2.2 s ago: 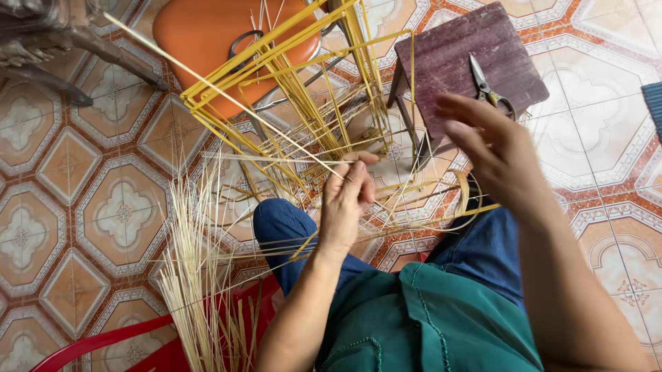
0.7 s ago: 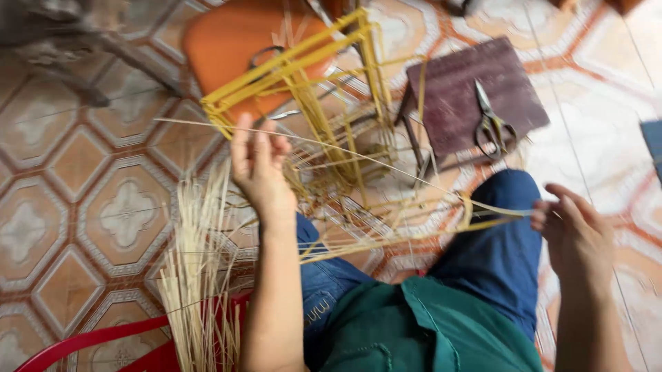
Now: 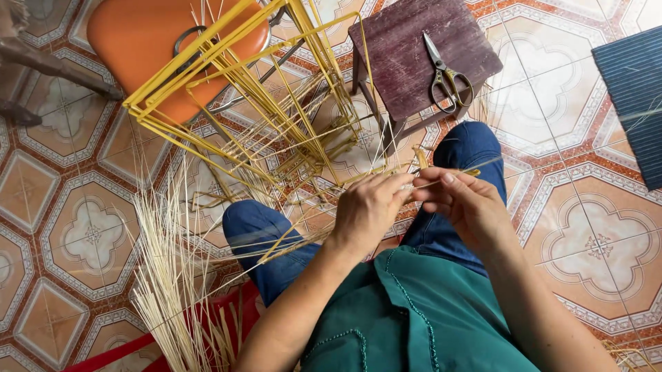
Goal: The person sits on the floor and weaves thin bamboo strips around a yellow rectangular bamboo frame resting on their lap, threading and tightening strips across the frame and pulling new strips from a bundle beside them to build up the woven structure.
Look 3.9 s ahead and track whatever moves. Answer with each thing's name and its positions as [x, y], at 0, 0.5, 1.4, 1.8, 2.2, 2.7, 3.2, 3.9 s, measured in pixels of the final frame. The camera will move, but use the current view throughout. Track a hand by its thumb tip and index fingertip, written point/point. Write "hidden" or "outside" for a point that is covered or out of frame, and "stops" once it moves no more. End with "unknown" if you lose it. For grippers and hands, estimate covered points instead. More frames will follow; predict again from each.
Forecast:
thin pale bamboo strip: [414, 186] hidden hidden hidden [482, 179] [452, 189] [455, 181] [453, 196]
flat tan binding strip: [421, 158] [421, 158] [478, 164] [506, 167] [446, 151] [440, 178] [435, 203] [424, 169]
left hand: [407, 194]/[407, 176] [401, 185]/[408, 176] [466, 199]/[477, 185] [464, 155]/[471, 141] [416, 204]/[414, 189] [421, 199]/[420, 193] [420, 202]/[418, 195] [427, 204]/[426, 183]
right hand: [450, 175]/[427, 175] [451, 187]/[448, 177] [453, 177]/[450, 167] [431, 203]/[426, 188] [427, 194]/[428, 187] [457, 198]/[455, 190] [445, 215]/[447, 207] [417, 154]/[417, 151]

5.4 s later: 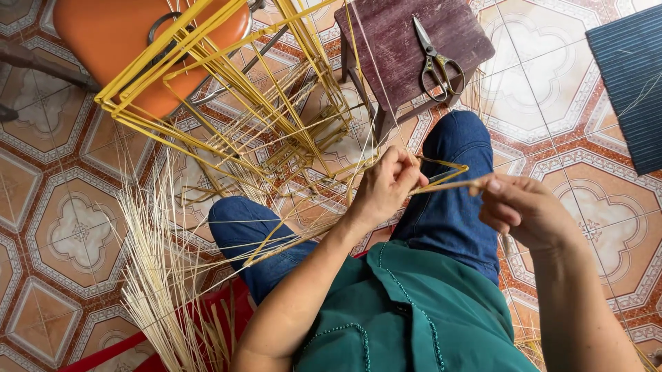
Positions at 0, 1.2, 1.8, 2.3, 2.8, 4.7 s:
yellow rectangular frame: [352, 202] [353, 205] [352, 200] [342, 204] [357, 198] [373, 199]
flat tan binding strip: [465, 184] [451, 193] [447, 153] [421, 153] [451, 129] [464, 128]
left hand: [415, 167]/[409, 167] [413, 176]/[382, 124] [425, 177]/[418, 179] [434, 185]/[425, 185] [436, 183]/[430, 181] unknown
right hand: [494, 181]/[474, 194] [463, 195]/[459, 191] [473, 109]/[461, 123] [464, 138]/[469, 144] [447, 157]/[452, 165] [458, 159]/[462, 162]

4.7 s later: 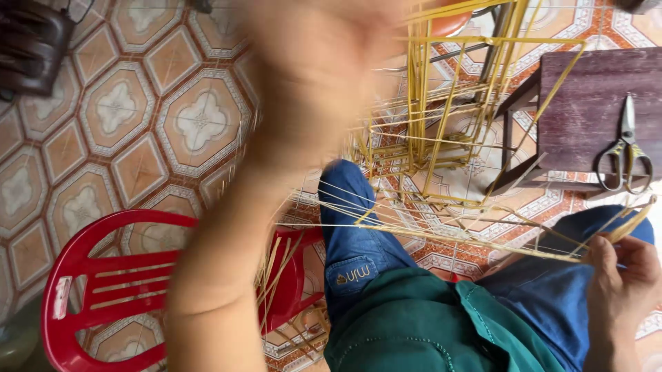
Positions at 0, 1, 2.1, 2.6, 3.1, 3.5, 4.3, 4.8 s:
yellow rectangular frame: [476, 229] [471, 215] [477, 214] [474, 213] stops
thin pale bamboo strip: hidden [639, 190] [607, 199] [595, 206] [584, 212] [587, 214] [603, 241] [613, 259]
flat tan binding strip: [631, 222] [607, 211] [624, 228] outside [592, 229] [592, 234] [611, 214] [595, 209]
right hand: [601, 246]/[602, 252] [568, 246]/[577, 240] [599, 244]/[603, 237] [657, 242]/outside [617, 211]/[616, 214] [618, 218]/[614, 224] [588, 227]/[589, 231] [637, 271]/[634, 265]

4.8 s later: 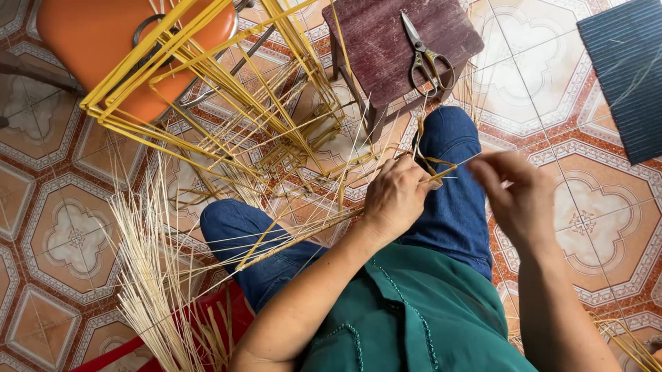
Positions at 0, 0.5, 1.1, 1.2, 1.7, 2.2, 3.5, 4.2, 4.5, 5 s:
thin pale bamboo strip: [455, 165] [459, 164] [458, 168] [461, 169] [463, 167] [464, 167] [379, 92] [378, 86] [379, 96] [385, 91]
flat tan binding strip: [420, 134] [442, 183] [428, 131] [424, 135] [444, 188] [438, 133] [449, 190] [439, 139] [443, 185] [460, 167]
left hand: [434, 183]/[426, 184] [419, 186]/[428, 171] [433, 171]/[424, 175] [431, 171]/[420, 167] [425, 184]/[433, 175] [437, 169]/[429, 171] [444, 152]/[439, 153] [437, 168]/[430, 172] [437, 168]/[436, 179] [442, 172]/[436, 169]
right hand: [472, 167]/[470, 161] [454, 186]/[450, 190] [525, 121]/[499, 113] [515, 145]/[489, 152] [451, 195]/[447, 200] [514, 150]/[488, 152] [469, 204]/[459, 208] [489, 164]/[468, 167] [449, 195]/[444, 188] [470, 168]/[471, 161]

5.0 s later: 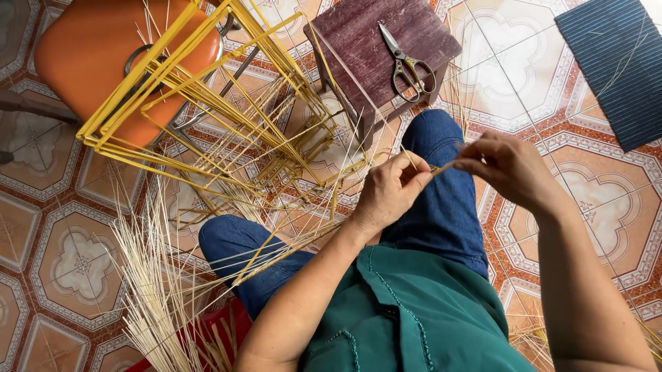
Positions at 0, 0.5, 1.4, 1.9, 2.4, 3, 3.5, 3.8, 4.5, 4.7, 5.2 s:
flat tan binding strip: [447, 166] [426, 156] [434, 166] [438, 171] [447, 185] [433, 140] [433, 158] [433, 162] [433, 169] [435, 172] [456, 187]
left hand: [429, 172]/[423, 170] [432, 171]/[426, 166] [436, 179]/[430, 163] [434, 173]/[426, 170] [432, 172]/[424, 168] [426, 173]/[419, 158] [428, 175]/[421, 165] [427, 173]/[420, 164] [428, 172]/[419, 163] [427, 175]/[420, 165] [431, 178]/[437, 157]
right hand: [457, 167]/[457, 160] [447, 147]/[442, 144] [425, 134]/[426, 147] [447, 170]/[439, 170] [454, 191]/[451, 186] [438, 152]/[440, 141] [433, 161]/[428, 157] [434, 162]/[431, 157] [432, 171]/[433, 171] [444, 172]/[443, 178] [489, 207]/[486, 217]

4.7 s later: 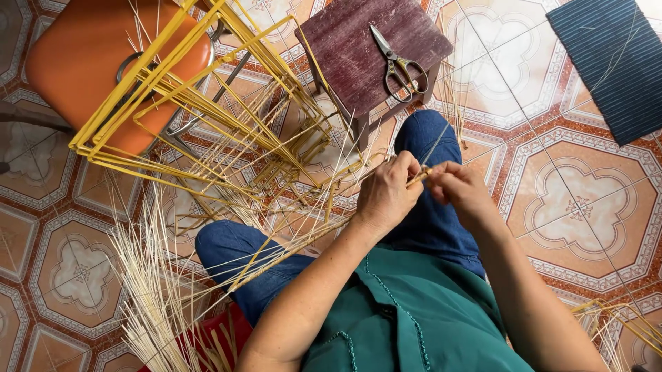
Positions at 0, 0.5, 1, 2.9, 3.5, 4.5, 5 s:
yellow rectangular frame: [328, 209] [328, 210] [324, 211] [375, 126] [335, 182] [325, 170] [328, 166]
flat tan binding strip: [427, 173] [448, 188] [458, 187] hidden hidden [487, 275] [487, 275]
left hand: [419, 176]/[411, 167] [422, 179]/[427, 158] [402, 162]/[400, 145] [222, 369]/[224, 323] [227, 357]/[205, 321] [256, 289]/[237, 273] [204, 331]/[199, 325]
right hand: [436, 173]/[435, 178] [480, 207]/[478, 216] [515, 168]/[492, 171] [603, 131]/[581, 141] [554, 130]/[536, 136] [507, 234]/[491, 219] [465, 237]/[462, 233]

